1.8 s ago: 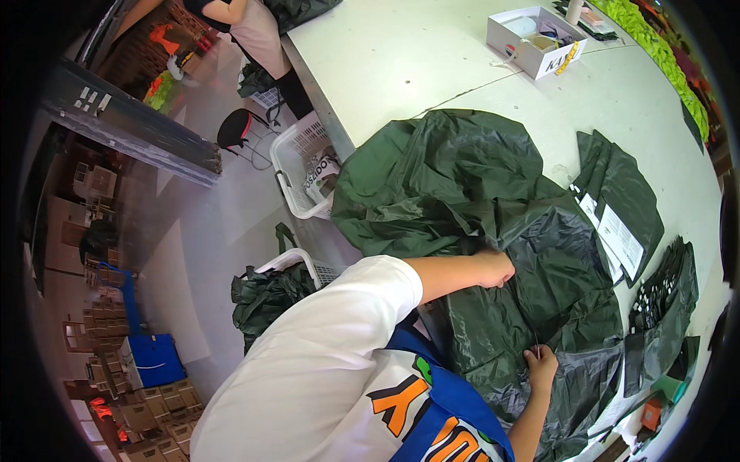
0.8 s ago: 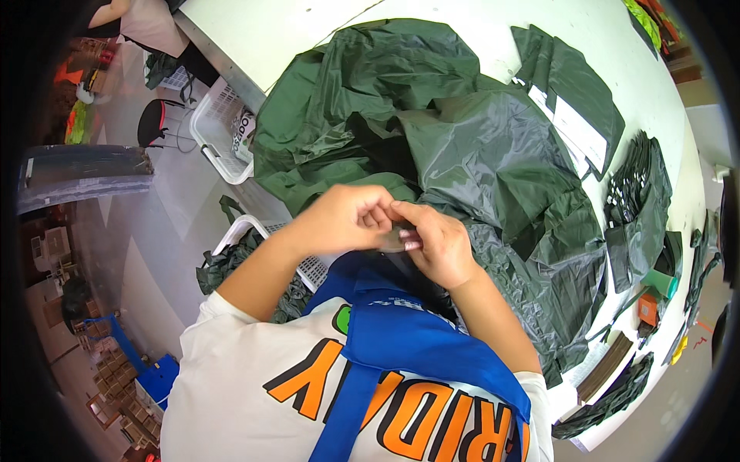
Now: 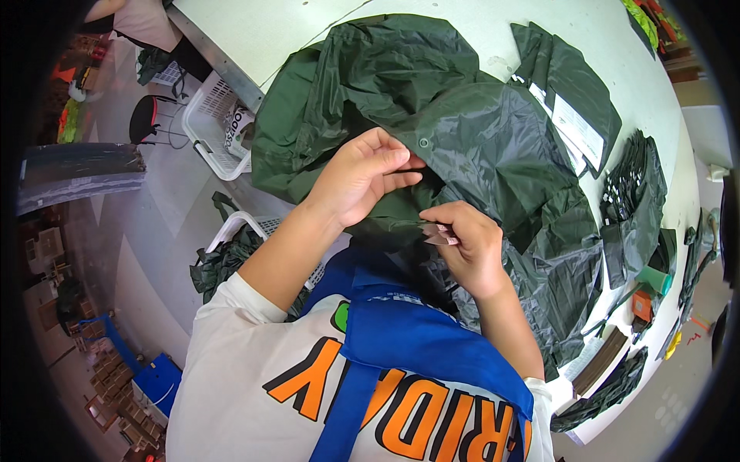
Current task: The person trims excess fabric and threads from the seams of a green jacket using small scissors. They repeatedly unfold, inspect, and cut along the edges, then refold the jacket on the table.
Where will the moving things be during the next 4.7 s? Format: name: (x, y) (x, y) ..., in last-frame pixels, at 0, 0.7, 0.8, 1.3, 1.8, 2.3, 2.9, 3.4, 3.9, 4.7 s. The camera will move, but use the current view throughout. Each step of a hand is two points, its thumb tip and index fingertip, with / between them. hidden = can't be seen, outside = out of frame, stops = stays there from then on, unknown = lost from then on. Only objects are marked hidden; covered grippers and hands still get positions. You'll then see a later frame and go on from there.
dark green jacket: (451, 167) (464, 160) (465, 159) (445, 178) (466, 178) (456, 200) (479, 187) (472, 192) (471, 207) (465, 199)
small thread scissors: (441, 234) (478, 216) (480, 216) (490, 203) (499, 190) (508, 177) (585, 150) hidden hidden hidden
left hand: (401, 148)/(409, 140) (439, 195)/(423, 195) (441, 199)/(427, 199) (335, 156)/(335, 139) (414, 105)/(424, 96) (499, 160)/(499, 153) (463, 119)/(467, 113) (438, 240)/(436, 208) (318, 190)/(300, 159) (334, 161)/(341, 150)
right hand: (432, 234)/(427, 216) (452, 212)/(465, 204) (452, 215)/(465, 209) (518, 254)/(526, 252) (554, 278)/(559, 267) (464, 181)/(502, 132) (556, 155)/(552, 152) (626, 185)/(623, 183) (613, 213)/(608, 198) (627, 181)/(623, 176)

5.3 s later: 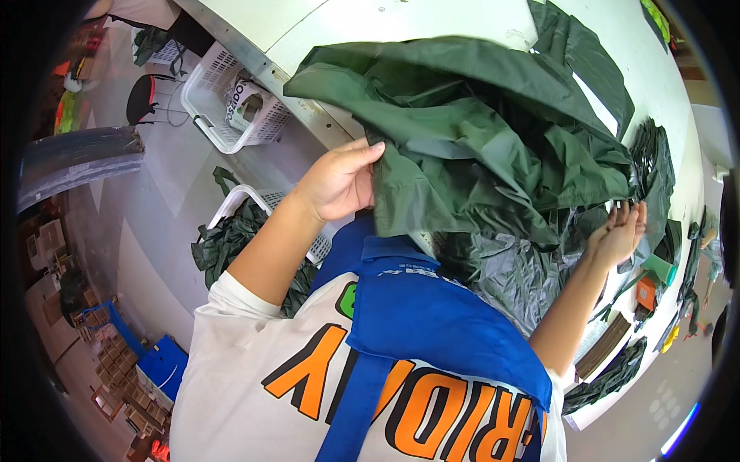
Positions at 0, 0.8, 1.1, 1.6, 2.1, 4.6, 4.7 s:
dark green jacket: (486, 167) (500, 182) (527, 198) (579, 198) (527, 166) (533, 140) (529, 140)
left hand: (379, 146)/(405, 148) (239, 132)/(266, 110) (240, 5)/outside unknown
right hand: (634, 209)/(635, 198) (554, 325)/(552, 320) (525, 358)/(524, 354) (640, 369)/(642, 360) (529, 340)/(532, 329) (555, 351)/(551, 345) (554, 351)/(550, 344)

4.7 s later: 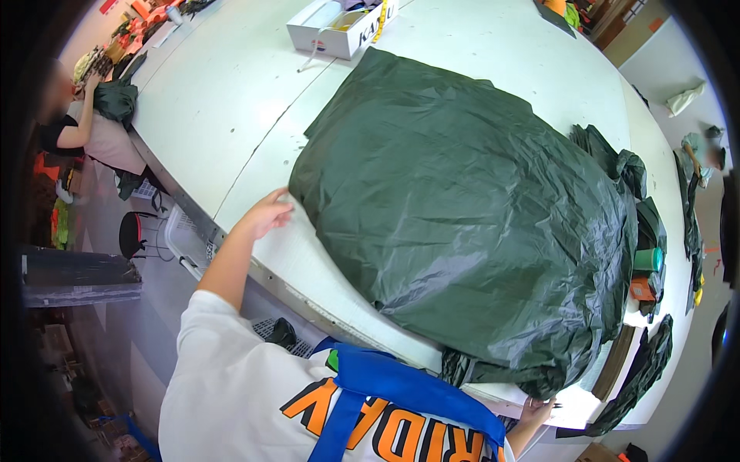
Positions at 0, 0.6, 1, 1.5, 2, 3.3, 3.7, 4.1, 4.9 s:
dark green jacket: (462, 219) (472, 222) (500, 229) (509, 217) (447, 203) (489, 283) (492, 295) (500, 298) (495, 277)
small thread scissors: (552, 405) hidden hidden hidden hidden hidden hidden hidden (561, 376)
left hand: (291, 204)/(291, 192) (294, 18)/(305, 27) (375, 111)/(368, 92) (334, 53)/(349, 42) (187, 105)/(188, 83) (420, 338)/(439, 308) (451, 402)/(478, 397) (453, 400)/(476, 395) (541, 323)/(552, 293)
right hand: (555, 396)/(549, 391) (644, 383)/(638, 372) (636, 366)/(630, 360) (638, 365)/(632, 358) (618, 408)/(615, 406) (471, 443)/(468, 441) (450, 453)/(437, 454) (498, 459)/(493, 454) (564, 385)/(569, 367)

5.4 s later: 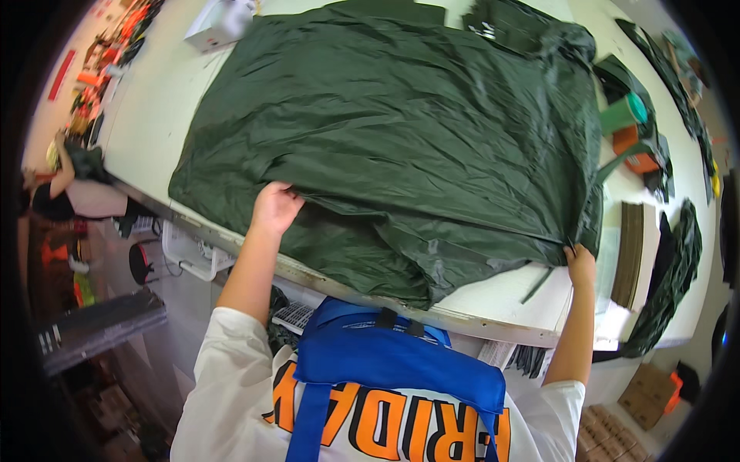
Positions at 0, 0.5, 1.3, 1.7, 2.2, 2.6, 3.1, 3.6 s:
dark green jacket: (399, 144) (326, 139) (298, 163) (305, 166) (304, 174) (310, 172) stops
small thread scissors: (571, 246) (396, 198) (434, 193) (399, 282) (409, 246) (412, 274) (411, 276) (401, 271)
left hand: (287, 183)/(292, 168) (342, 244)/(345, 204) (307, 234)/(331, 232) (340, 255)/(361, 256) (332, 246)/(350, 260) (332, 237)/(350, 252) (337, 243)/(352, 258) (333, 244)/(354, 255)
right hand: (568, 249)/(575, 254) (361, 214)/(373, 210) (407, 208)/(404, 188) (355, 274)/(362, 241) (360, 268)/(355, 267) (393, 282)/(415, 260) (384, 259)/(387, 261) (386, 284)/(410, 267)

